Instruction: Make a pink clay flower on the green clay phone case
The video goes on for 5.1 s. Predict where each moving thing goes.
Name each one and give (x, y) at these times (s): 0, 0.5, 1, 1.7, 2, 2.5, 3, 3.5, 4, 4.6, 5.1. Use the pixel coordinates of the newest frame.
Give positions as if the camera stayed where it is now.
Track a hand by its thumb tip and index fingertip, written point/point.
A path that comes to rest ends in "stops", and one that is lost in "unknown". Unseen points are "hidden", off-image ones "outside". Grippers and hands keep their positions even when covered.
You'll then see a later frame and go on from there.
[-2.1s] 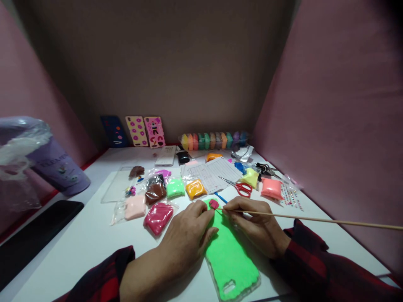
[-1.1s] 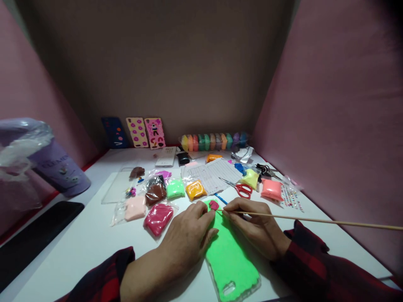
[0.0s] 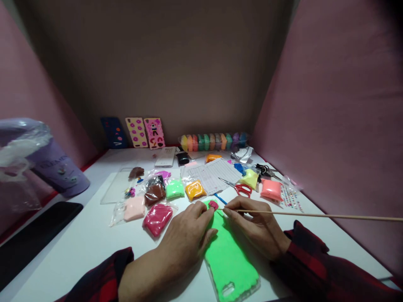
long wooden skewer: (309, 215) (309, 200) (270, 160) (270, 160) (284, 169) (292, 172) (288, 175) (288, 175) (286, 174) stops
right hand: (225, 209)/(225, 216) (227, 206)/(227, 216) (239, 192)/(236, 207) (236, 194)/(233, 203) (233, 199)/(228, 204) (230, 200)/(224, 203) (228, 201)/(222, 204) stops

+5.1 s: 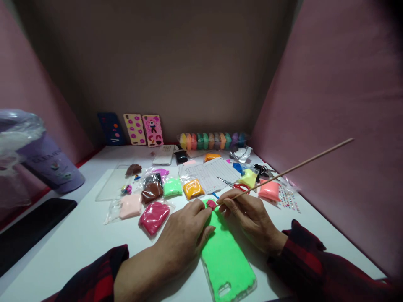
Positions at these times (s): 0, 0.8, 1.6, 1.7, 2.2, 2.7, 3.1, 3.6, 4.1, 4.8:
long wooden skewer: (284, 173) (282, 239) (288, 251) (283, 256) (278, 262) (278, 263) (276, 262) stops
right hand: (224, 200)/(219, 205) (239, 196)/(228, 192) (245, 208)/(228, 205) (237, 211)/(226, 208) (230, 222)/(234, 228) (226, 222)/(232, 228) (224, 220)/(232, 228) stops

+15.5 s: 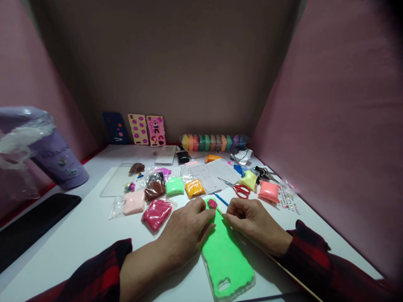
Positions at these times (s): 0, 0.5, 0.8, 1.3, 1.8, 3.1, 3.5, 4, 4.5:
left hand: (211, 223)/(216, 218) (211, 223)/(216, 220) (211, 224)/(213, 220) (210, 224)/(211, 221) (210, 224)/(211, 220) (210, 224)/(211, 221) (210, 223)/(211, 220) (207, 216)/(211, 218) (206, 216)/(210, 218)

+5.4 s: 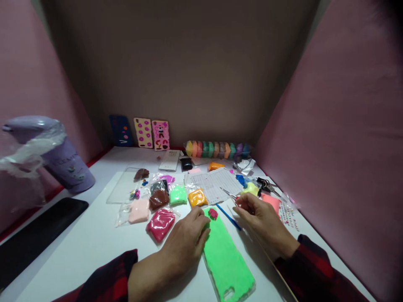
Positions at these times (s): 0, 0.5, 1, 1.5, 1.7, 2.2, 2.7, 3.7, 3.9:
long wooden skewer: (261, 246) (246, 219) (238, 211) (236, 222) stops
green clay phone case: (225, 257) (225, 257) (225, 257) (225, 257) (225, 257) (225, 257) (221, 255) (218, 255) (213, 233)
red-handled scissors: (235, 198) (235, 198) (235, 198) (238, 201) (240, 200) (256, 200) (227, 223) (229, 227) (233, 240)
left hand: (207, 229)/(211, 231) (207, 228)/(212, 233) (207, 228)/(212, 233) (206, 229)/(211, 234) (201, 233)/(211, 236) (206, 236)/(210, 239) (191, 220)/(201, 220) (205, 222)/(197, 215) (204, 213)/(197, 207)
right hand: (237, 207)/(238, 209) (237, 195)/(234, 194) (240, 220)/(236, 224) (248, 203)/(243, 206) (254, 204)/(246, 205) (261, 208)/(254, 204) (223, 225)/(224, 218) (224, 231)/(225, 225) (221, 243)/(225, 237)

